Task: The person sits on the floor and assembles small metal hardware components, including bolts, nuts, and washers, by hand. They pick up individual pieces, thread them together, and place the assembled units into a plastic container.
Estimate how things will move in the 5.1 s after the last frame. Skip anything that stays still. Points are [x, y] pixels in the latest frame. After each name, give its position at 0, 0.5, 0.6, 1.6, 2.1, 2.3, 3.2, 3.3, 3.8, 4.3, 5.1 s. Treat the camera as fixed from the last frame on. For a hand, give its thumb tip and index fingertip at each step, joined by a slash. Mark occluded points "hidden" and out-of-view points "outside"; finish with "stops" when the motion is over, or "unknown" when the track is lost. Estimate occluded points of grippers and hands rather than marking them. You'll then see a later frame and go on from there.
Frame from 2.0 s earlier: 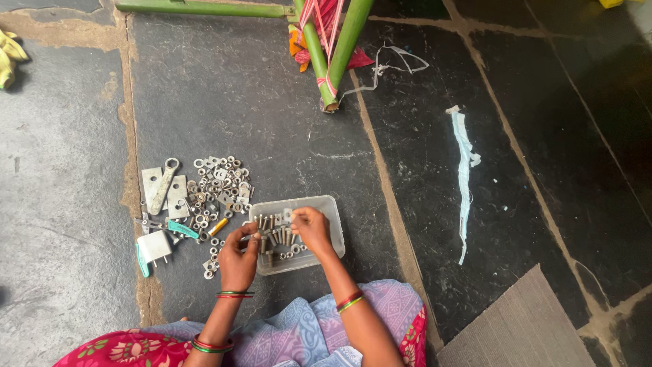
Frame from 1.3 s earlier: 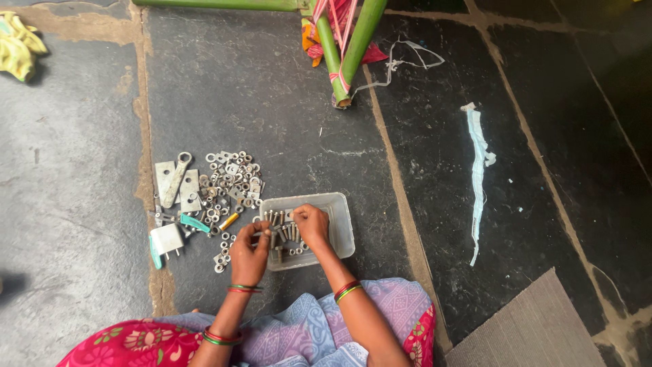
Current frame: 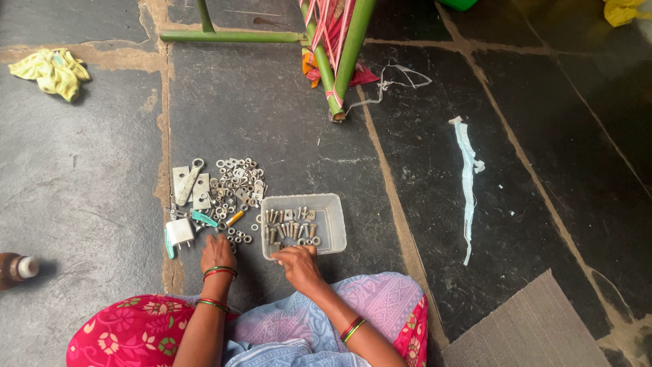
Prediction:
left hand: [223, 249]/[222, 244] [230, 247]/[227, 243] [231, 239]/[228, 241] [263, 227]/[261, 223] [257, 226]/[255, 222] [257, 225]/[255, 222] [223, 255]/[220, 248] [220, 255]/[217, 252] [234, 236]/[227, 235] [278, 244]/[279, 247] [235, 221]/[232, 218]
right hand: [282, 261]/[273, 256] [272, 270]/[263, 265] [270, 274]/[265, 265] [316, 221]/[313, 215] [304, 221]/[299, 217] [304, 219]/[300, 216] [294, 240]/[291, 236] [294, 241]/[291, 237] [301, 231]/[296, 225] [283, 246]/[278, 235] [301, 262]/[300, 257]

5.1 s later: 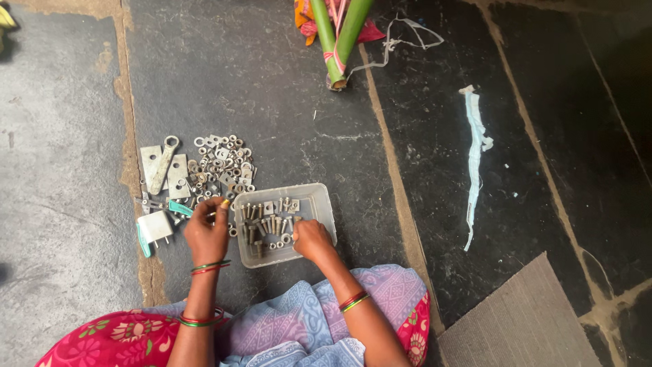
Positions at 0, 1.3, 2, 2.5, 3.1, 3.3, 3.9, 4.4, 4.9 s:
left hand: [225, 204]/[221, 200] [247, 221]/[239, 215] [269, 225]/[268, 219] [231, 205]/[228, 202] [214, 229]/[208, 223] [209, 230]/[212, 224] [235, 216]/[235, 213] [276, 230]/[279, 235] [259, 216]/[259, 214]
right hand: [299, 243]/[297, 237] [291, 224]/[288, 220] [294, 234]/[295, 230] [297, 244]/[297, 238] [287, 229]/[289, 228] [290, 229]/[291, 229] [293, 224]/[290, 219] [285, 234]/[282, 225] [299, 245]/[297, 238]

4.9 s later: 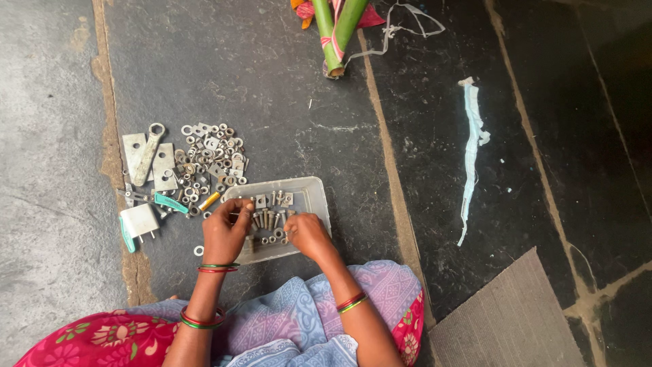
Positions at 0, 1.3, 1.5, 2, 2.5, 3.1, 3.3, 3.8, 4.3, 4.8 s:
clear plastic container: [276, 219] [276, 219] [276, 219] [288, 201] [289, 194] stops
left hand: [249, 207]/[250, 205] [203, 220]/[199, 211] [209, 219]/[208, 211] [204, 222]/[201, 213] [193, 230]/[192, 228] [191, 228]/[191, 229] [216, 216]/[211, 215] [261, 204]/[268, 203] [265, 206]/[263, 200] [264, 207]/[264, 201]
right hand: [290, 236]/[288, 229] [270, 228]/[268, 222] [242, 261]/[242, 245] [254, 244]/[253, 237] [216, 236]/[208, 231] [208, 233]/[206, 227] [229, 225]/[225, 224] [284, 205]/[277, 204] [281, 208]/[278, 207] [278, 208]/[277, 207]

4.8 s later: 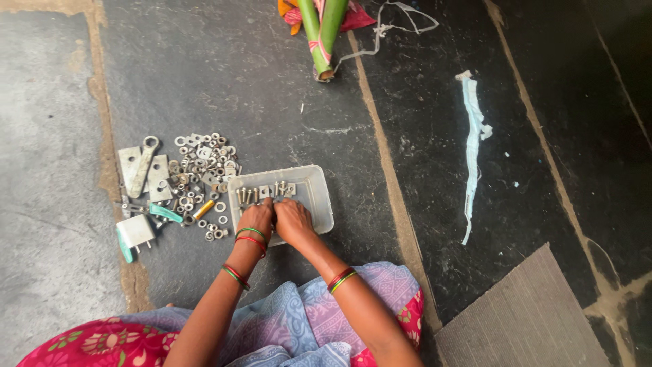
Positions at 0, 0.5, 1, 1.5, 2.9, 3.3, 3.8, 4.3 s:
white charger plug: [135, 230] [135, 230] [149, 221] [182, 252] [190, 257] stops
teal-handled pliers: [143, 213] [143, 213] [143, 213] [143, 213] [292, 199] [293, 188] stops
left hand: [267, 217]/[266, 210] [240, 203]/[240, 197] [175, 222]/[130, 216] [197, 242]/[166, 221] [274, 205]/[269, 194] [283, 198]/[276, 193] [281, 199]/[280, 194] [284, 199]/[285, 193]
right hand: [280, 217]/[279, 216] [275, 211]/[274, 210] [278, 209]/[276, 206] [279, 209]/[278, 206] [311, 194]/[311, 183] [307, 199]/[309, 192] [312, 207]/[312, 203] [318, 201]/[316, 199]

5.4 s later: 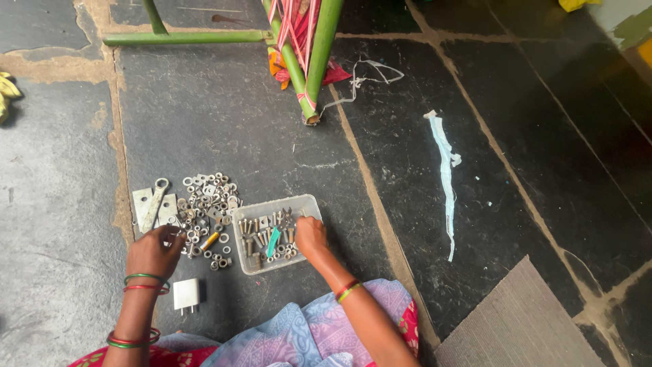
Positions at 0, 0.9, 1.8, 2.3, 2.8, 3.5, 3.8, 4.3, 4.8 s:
teal-handled pliers: [284, 230] [343, 216] stops
steel bolt with washer: [173, 248] [173, 248] [168, 245] [186, 225] [262, 241] [291, 221] [284, 224] [291, 221] [291, 221]
left hand: [184, 236]/[177, 231] [186, 243]/[175, 237] [181, 258]/[171, 245] [196, 229]/[191, 223] [262, 243]/[258, 237] [250, 240]/[246, 235] [238, 233]/[237, 228] [168, 237]/[166, 233] [171, 239]/[167, 237]
right hand: [302, 231]/[301, 228] [355, 218]/[356, 210] [274, 248]/[267, 244] [268, 260]/[256, 265] [265, 246]/[264, 234] [298, 221]/[297, 218] [291, 225]/[289, 217] [274, 247]/[271, 241] [273, 247]/[271, 240]

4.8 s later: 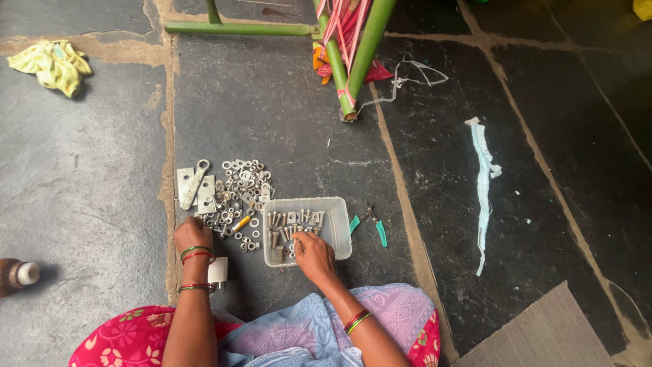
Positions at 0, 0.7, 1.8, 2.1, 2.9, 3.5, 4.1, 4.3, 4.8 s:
thin steel bolt: [199, 219] [305, 235] [322, 220] [323, 221] [324, 216] [324, 216] [324, 216] [324, 216] hidden
left hand: [200, 224]/[198, 221] [301, 242]/[301, 235] [274, 228]/[273, 224] [274, 230]/[274, 226] [199, 216]/[198, 213] [218, 229]/[218, 227] [271, 229]/[269, 211] [279, 234]/[274, 217] [274, 228]/[272, 223]
right hand: [296, 242]/[294, 236] [311, 229]/[307, 223] [334, 216]/[330, 209] [324, 226]/[325, 212] [299, 235]/[294, 224] [294, 240]/[291, 230] [292, 235]/[288, 223] [285, 237]/[281, 223] [313, 223]/[312, 216]

